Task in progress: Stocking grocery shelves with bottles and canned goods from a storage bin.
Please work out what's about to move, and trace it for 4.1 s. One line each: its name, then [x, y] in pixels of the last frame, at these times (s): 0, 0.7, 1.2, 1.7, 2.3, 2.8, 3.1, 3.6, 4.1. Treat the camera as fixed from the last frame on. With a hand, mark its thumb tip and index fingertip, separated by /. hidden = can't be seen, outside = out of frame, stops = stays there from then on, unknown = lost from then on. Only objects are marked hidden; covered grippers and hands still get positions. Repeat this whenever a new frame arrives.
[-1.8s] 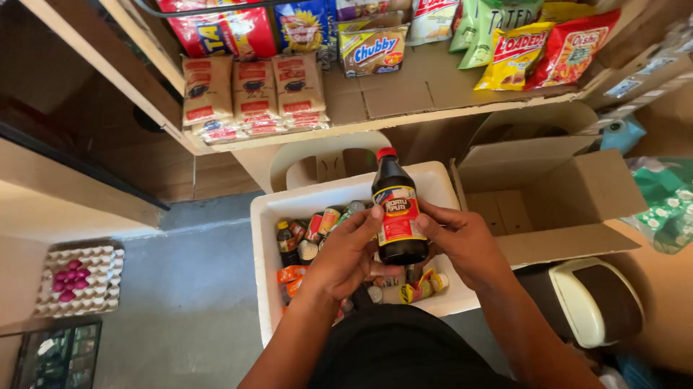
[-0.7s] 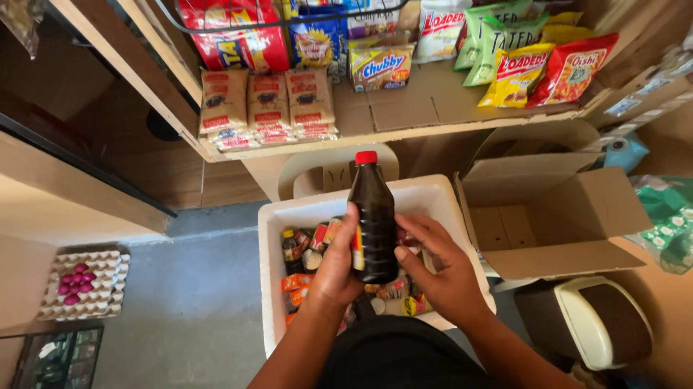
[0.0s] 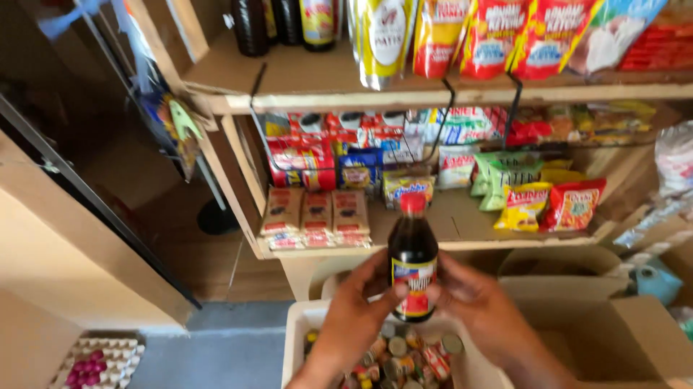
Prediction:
dark sauce bottle with red cap: [413, 260] [291, 14] [301, 11] [307, 22] [302, 16] hidden hidden hidden hidden
left hand: [404, 288]/[393, 251] [285, 36]/[279, 10] [292, 48]/[287, 36] [301, 69]/[312, 47] [296, 56]/[295, 58] [327, 149]/[330, 126] [379, 264]/[385, 252] outside outside
right hand: [433, 292]/[425, 253] [300, 39]/[303, 20] [314, 54]/[313, 39] [325, 69]/[320, 50] [323, 59]/[325, 50] [374, 178]/[361, 152] [418, 271]/[400, 256] outside outside

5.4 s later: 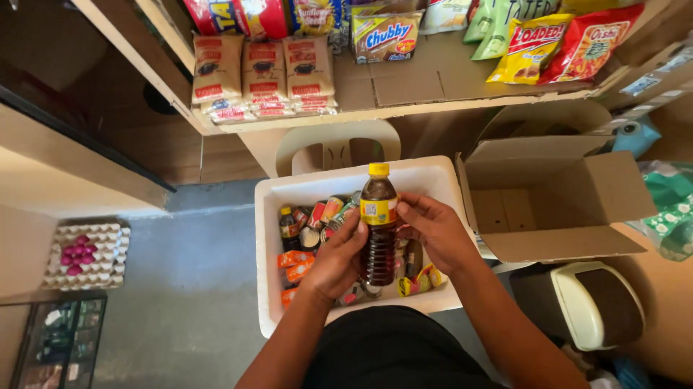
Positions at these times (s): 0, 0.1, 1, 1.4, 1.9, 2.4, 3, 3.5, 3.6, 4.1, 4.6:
ribbed sauce bottle with yellow cap: [379, 226] [380, 227] [387, 218] [385, 215] [393, 206] [404, 208] [393, 203] [385, 208] [382, 206] [398, 212] [399, 212]
left hand: [361, 225]/[376, 205] [367, 227]/[376, 206] [373, 224]/[368, 191] [378, 223]/[372, 195] [385, 235]/[373, 189] [405, 249]/[379, 204] [389, 221]/[375, 199] [363, 213]/[377, 199] [366, 214]/[376, 199] [395, 227]/[386, 205] [405, 235]/[381, 191]
right hand: [405, 208]/[394, 198] [405, 208]/[396, 199] [426, 204]/[403, 204] [406, 231]/[400, 210] [410, 233]/[400, 203] [415, 235]/[399, 221] [395, 236]/[392, 215] [424, 212]/[401, 210] [428, 209]/[418, 213] [414, 206]/[413, 183] [422, 204]/[415, 181]

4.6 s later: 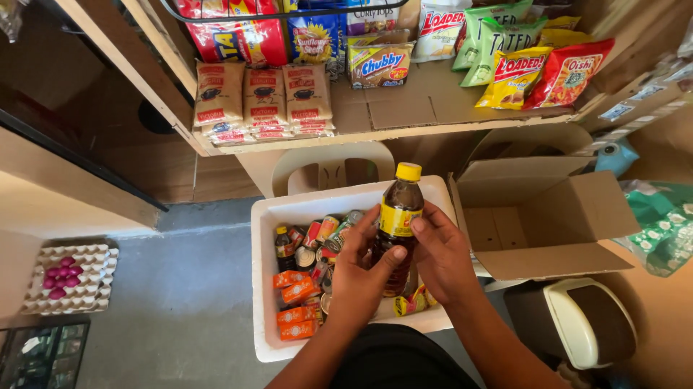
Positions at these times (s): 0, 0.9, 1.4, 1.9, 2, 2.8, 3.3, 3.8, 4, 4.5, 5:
ribbed sauce bottle with yellow cap: [398, 229] [410, 221] [406, 221] [404, 221] [406, 218] [390, 235] [393, 249] [373, 226] [376, 223] [371, 179] hidden
left hand: [402, 252]/[378, 209] [407, 252]/[388, 224] [408, 249]/[384, 213] [407, 248]/[399, 209] [404, 243]/[395, 205] [356, 221]/[376, 198] [362, 228]/[397, 228] [354, 216]/[366, 217] [356, 218]/[368, 208] [359, 219]/[344, 175] outside
right hand: [418, 221]/[410, 199] [394, 224]/[400, 199] [403, 222]/[396, 201] [426, 203]/[394, 203] [426, 201]/[397, 199] [445, 196]/[408, 175] [417, 213]/[386, 197] [390, 250]/[382, 214] [390, 243]/[390, 207] [384, 214]/[388, 167] outside

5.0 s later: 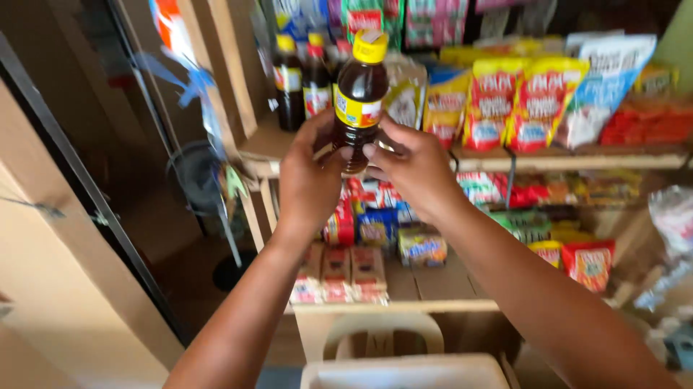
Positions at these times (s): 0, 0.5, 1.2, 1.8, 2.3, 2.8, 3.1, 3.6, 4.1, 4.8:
ribbed sauce bottle with yellow cap: [360, 104] [330, 92] [331, 88] [341, 96] [348, 89] [348, 89] hidden hidden hidden hidden
left hand: [347, 151]/[337, 111] [346, 137]/[340, 115] [346, 129]/[355, 133] [334, 124]/[352, 140] [328, 127]/[347, 146] [330, 169]/[358, 178] [388, 318]/[401, 316] outside outside outside
right hand: [367, 149]/[368, 111] [354, 135]/[357, 129] [363, 138]/[359, 137] [368, 151]/[363, 147] [361, 147]/[359, 150] [393, 200]/[385, 185] [437, 340]/[423, 324] outside outside outside

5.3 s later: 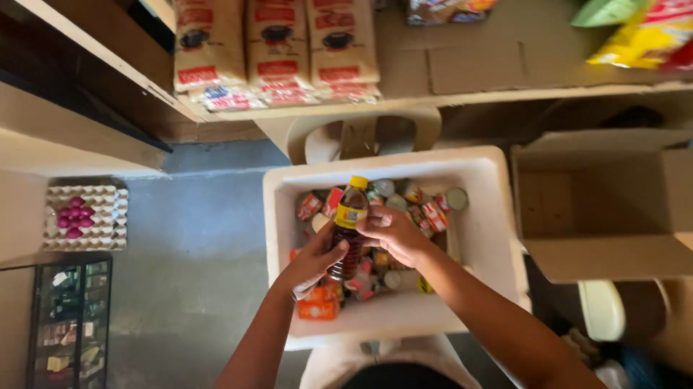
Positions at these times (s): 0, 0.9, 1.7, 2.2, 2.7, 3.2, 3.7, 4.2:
ribbed sauce bottle with yellow cap: [348, 228] [445, 265] [454, 294] [455, 274] [478, 273] [468, 257] [488, 266] [495, 283]
left hand: [346, 244]/[343, 215] [492, 366]/[451, 269] [475, 378]/[460, 296] [444, 348]/[436, 287] [452, 366]/[444, 291] [456, 379]/[445, 294] outside/[457, 318] outside/[472, 337]
right hand: [361, 227]/[355, 219] [469, 300]/[460, 265] [511, 315]/[471, 286] [488, 330]/[475, 275] [527, 353]/[487, 299] [500, 336]/[482, 283] [515, 387]/[487, 302] outside/[495, 304]

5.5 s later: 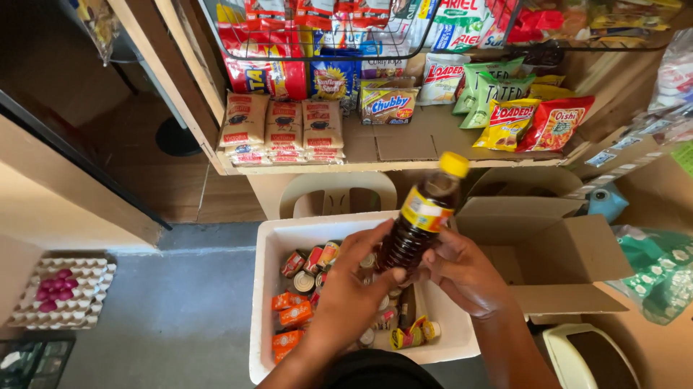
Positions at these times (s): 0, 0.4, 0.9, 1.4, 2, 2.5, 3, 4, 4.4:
ribbed sauce bottle with yellow cap: [420, 219] [389, 214] [384, 135] outside outside outside outside outside outside
left hand: [402, 276]/[390, 222] [378, 242]/[372, 212] [360, 184]/[355, 143] outside outside outside outside outside outside
right hand: [425, 255]/[410, 227] [405, 242]/[394, 213] [404, 169]/[384, 147] outside outside outside outside outside outside

